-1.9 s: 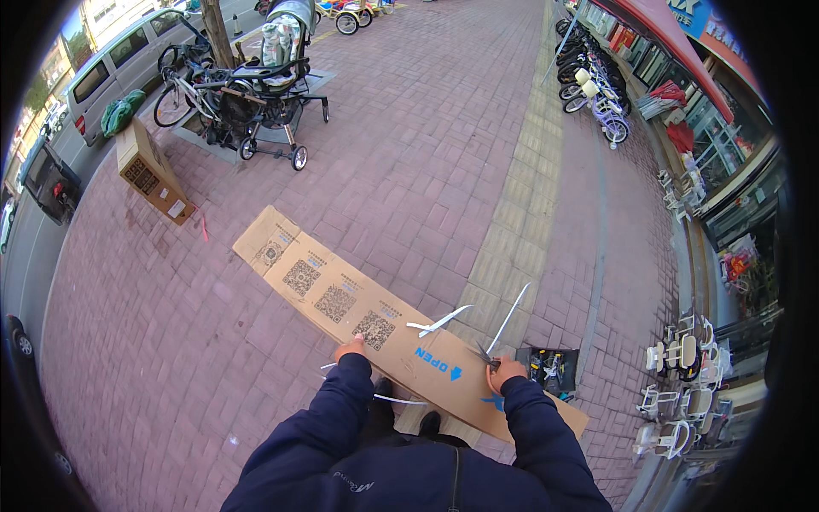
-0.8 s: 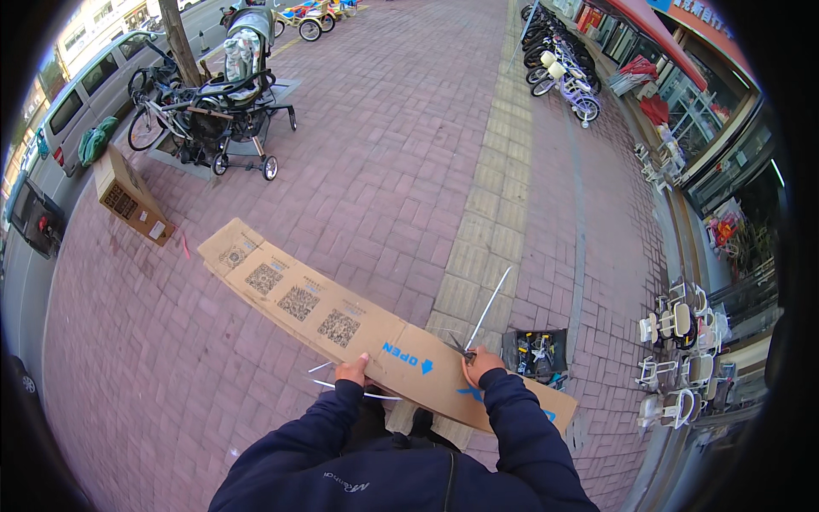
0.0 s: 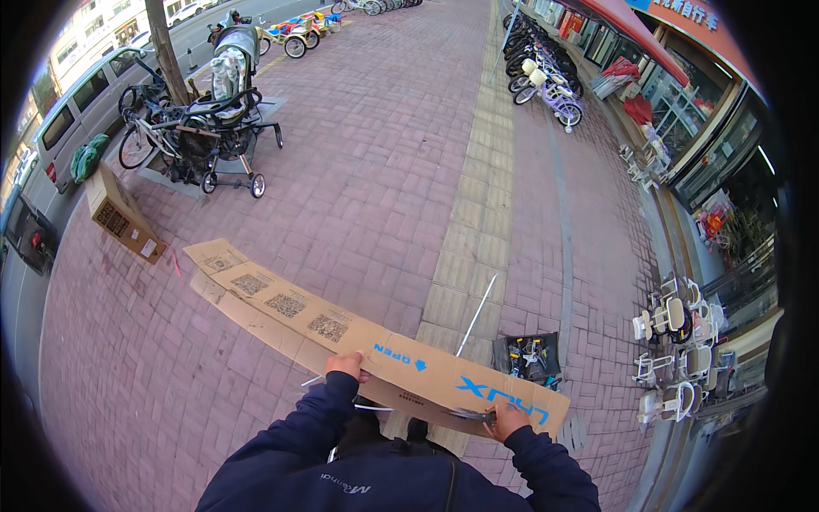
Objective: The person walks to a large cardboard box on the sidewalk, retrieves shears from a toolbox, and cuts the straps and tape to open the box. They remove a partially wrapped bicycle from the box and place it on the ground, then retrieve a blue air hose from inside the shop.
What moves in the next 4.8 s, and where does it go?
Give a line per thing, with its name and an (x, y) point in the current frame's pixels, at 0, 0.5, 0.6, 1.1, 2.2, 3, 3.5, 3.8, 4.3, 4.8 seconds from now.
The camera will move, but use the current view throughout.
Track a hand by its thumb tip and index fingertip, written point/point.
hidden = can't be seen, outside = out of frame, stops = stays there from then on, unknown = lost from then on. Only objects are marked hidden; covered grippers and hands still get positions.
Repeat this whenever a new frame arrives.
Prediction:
large cardboard bicycle box: (374, 358) (381, 361) (391, 363) (378, 365) (378, 366) (373, 337) (394, 321) (387, 353) (392, 336) (397, 324)
shears with brown handles: (481, 416) (520, 431) (521, 442) (518, 441) (489, 407) (522, 353) (534, 307) (461, 371) (469, 350) (506, 350)
left hand: (360, 352)/(364, 362) (347, 350)/(347, 356) (340, 347)/(341, 352) (338, 356)/(340, 360) (357, 346)/(360, 353) (392, 303)/(363, 292) (411, 276)/(399, 251) (392, 324)/(376, 317) (387, 342)/(386, 328) (384, 346)/(375, 333)
right hand: (487, 426)/(492, 412) (504, 432)/(512, 438) (509, 434)/(511, 441) (520, 436)/(513, 430) (489, 413)/(498, 400) (516, 365)/(523, 349) (522, 318)/(536, 308) (459, 379)/(469, 362) (462, 362)/(476, 349) (491, 360)/(508, 354)

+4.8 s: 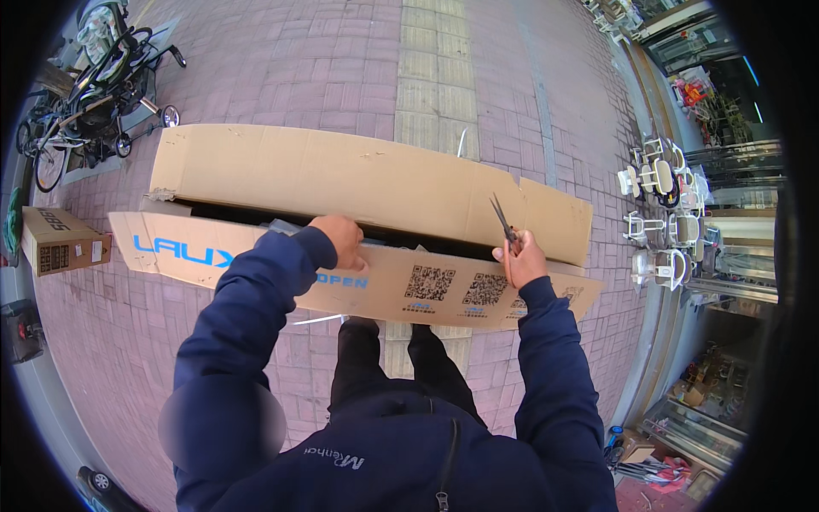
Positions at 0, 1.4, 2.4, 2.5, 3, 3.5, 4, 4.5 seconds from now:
large cardboard bicycle box: (369, 230) (379, 247) (426, 261) (425, 257) (412, 255) (386, 255) (377, 262) (377, 252)
shears with brown handles: (509, 236) (507, 347) (605, 323) (587, 318) (569, 304) (573, 309) (568, 336) (575, 322)
left hand: (361, 266)/(345, 250) (350, 288)/(347, 289) (334, 318)/(330, 308) (327, 314)/(325, 307) (327, 297)/(328, 297) (339, 319)/(336, 311) (340, 331)/(333, 320) (343, 318)/(336, 313)
right hand: (494, 250)/(512, 238) (495, 355)/(508, 347) (599, 330)/(609, 319) (581, 327)/(593, 318) (552, 307)/(558, 307) (557, 312)/(567, 314) (553, 336)/(560, 335) (557, 323)/(564, 325)

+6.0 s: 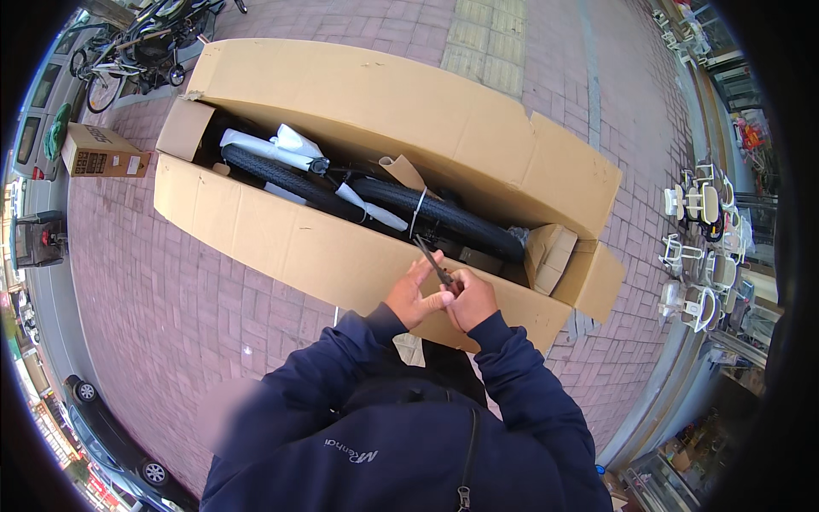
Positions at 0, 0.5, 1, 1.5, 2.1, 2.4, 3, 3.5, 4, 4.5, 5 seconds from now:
large cardboard bicycle box: (384, 195) (393, 200) (409, 179) (414, 183) (413, 184) (412, 188) (408, 190) (414, 180) (415, 179) stops
shears with brown handles: (443, 275) (333, 243) (317, 236) (308, 252) (308, 257) (308, 262) (309, 259) (311, 246) (311, 243) (312, 226) (300, 221)
cardboard-wrapped saddle with seatpost: (543, 253) (543, 253) (543, 253) (538, 256) (535, 259) (535, 267) (535, 271) (533, 264) (546, 267) (573, 394) (534, 353)
left hand: (439, 286)/(431, 255) (341, 232)/(331, 233) (313, 215)/(315, 221) (306, 233)/(307, 230) (303, 237)/(306, 232) (302, 240)/(303, 234) (304, 238)/(305, 233) (307, 229)/(310, 227) (307, 223)/(309, 223) (309, 206)/(313, 211) (291, 201)/(300, 205)
right hand: (439, 292)/(451, 282) (469, 306)/(490, 269) (470, 295)/(490, 285) (539, 267)/(560, 275) (538, 272)/(559, 273) (536, 280)/(559, 278) (541, 277)/(557, 283) (541, 281)/(555, 287) (549, 287)/(554, 287) (599, 428)/(600, 417) (547, 377)/(551, 379)

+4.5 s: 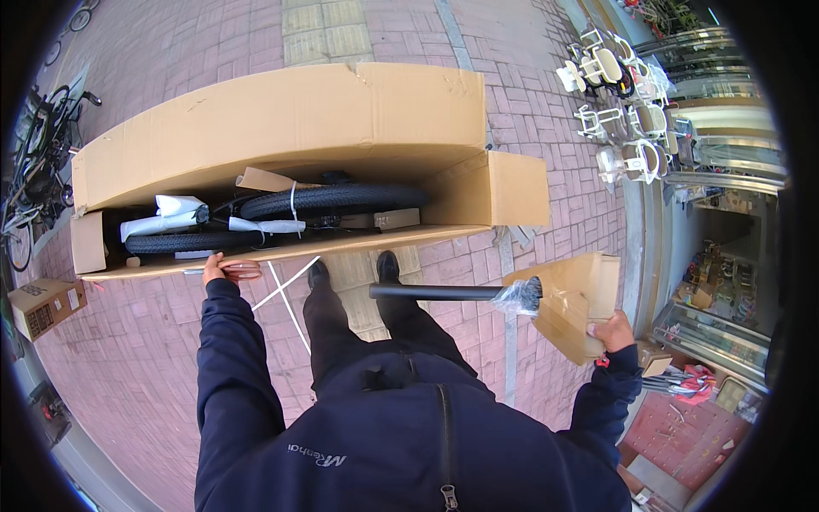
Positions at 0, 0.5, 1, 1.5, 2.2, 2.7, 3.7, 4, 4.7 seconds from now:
large cardboard bicycle box: (297, 177) (308, 175) (309, 178) (287, 183) (221, 202) (160, 216) (140, 206) (161, 205) (134, 198)
shears with brown handles: (228, 269) (216, 270) (220, 268) (233, 265) (192, 277) (141, 255) (128, 314) (171, 285) (165, 303)
cardboard-wrapped saddle with seatpost: (544, 301) (495, 276) (491, 258) (491, 258) hidden hidden hidden hidden hidden
partially wrapped black bicycle: (237, 218) (237, 218) (237, 218) (237, 218) (237, 218) (237, 218) (237, 218) (237, 218) (213, 236)
left hand: (216, 253)/(222, 256) (199, 257)/(209, 256) (206, 253)/(218, 254) (225, 247)/(231, 251) (179, 258)/(187, 273) (134, 244)/(137, 247) (114, 299)/(115, 301) (153, 267)/(161, 274) (157, 289)/(158, 280)
right hand: (587, 323)/(583, 312) (517, 293)/(522, 292) (478, 315)/(484, 321) (421, 299)/(426, 298) (321, 266)/(322, 244) (296, 279)/(307, 249) (296, 281)/(307, 252) (289, 278)/(302, 253) (230, 226)/(246, 214)

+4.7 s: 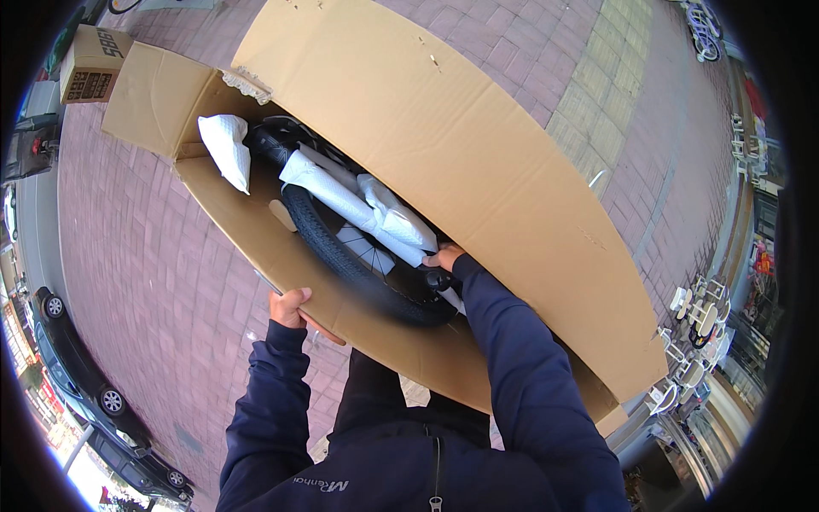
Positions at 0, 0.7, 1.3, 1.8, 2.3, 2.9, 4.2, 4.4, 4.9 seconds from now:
large cardboard bicycle box: (409, 218) (398, 198) (462, 136) (530, 226) stops
shears with brown handles: (307, 316) (330, 313) (363, 276) hidden hidden hidden (492, 410) (518, 414) (492, 434)
partially wrapped black bicycle: (384, 237) (395, 223) (448, 245) (456, 235) (474, 283) (566, 403) (496, 471) (502, 463) (493, 456)
left hand: (304, 291)/(306, 271) (323, 281)/(324, 271) (353, 239)/(347, 228) (394, 210)/(395, 207) (458, 241)/(461, 238) (538, 309)/(540, 308) (507, 408)/(505, 409) (532, 412)/(531, 410) (512, 430)/(512, 416)
right hand: (422, 261)/(436, 249) (431, 278)/(439, 273) (531, 374)/(513, 367) (567, 458)/(548, 443) (547, 498)/(542, 489) outside outside (451, 499)/(444, 493) (445, 483)/(445, 480)

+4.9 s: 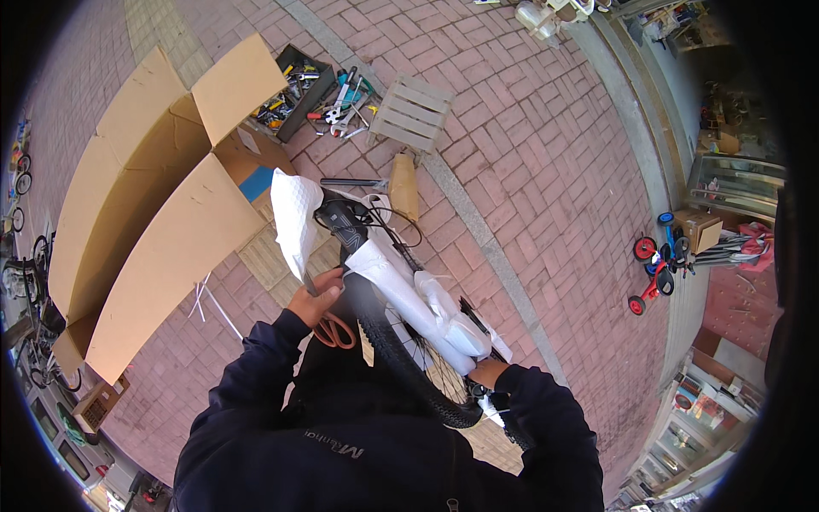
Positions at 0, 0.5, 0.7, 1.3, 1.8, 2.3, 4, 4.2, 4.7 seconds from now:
shears with brown handles: (325, 317) (317, 323) (321, 322) (326, 308) (321, 312) (324, 324) (641, 251) (579, 238) (628, 175)
partially wrapped black bicycle: (422, 317) (412, 293) (405, 280) (415, 249) (414, 252) (419, 243) (419, 243) (419, 243) hidden
left hand: (337, 288)/(339, 272) (310, 297)/(310, 284) (313, 296)/(311, 285) (322, 289)/(313, 274) (319, 291)/(309, 278) (324, 298)/(328, 300) (642, 257)/(639, 259) (579, 237)/(581, 238) (628, 175)/(628, 177)
right hand: (472, 381)/(472, 378) (460, 324)/(460, 320) (453, 297)/(456, 296) (448, 261)/(452, 260) (454, 294)/(480, 294) (454, 308)/(471, 310) (659, 302)/(652, 301) (670, 279)/(664, 280) (653, 273)/(651, 279)

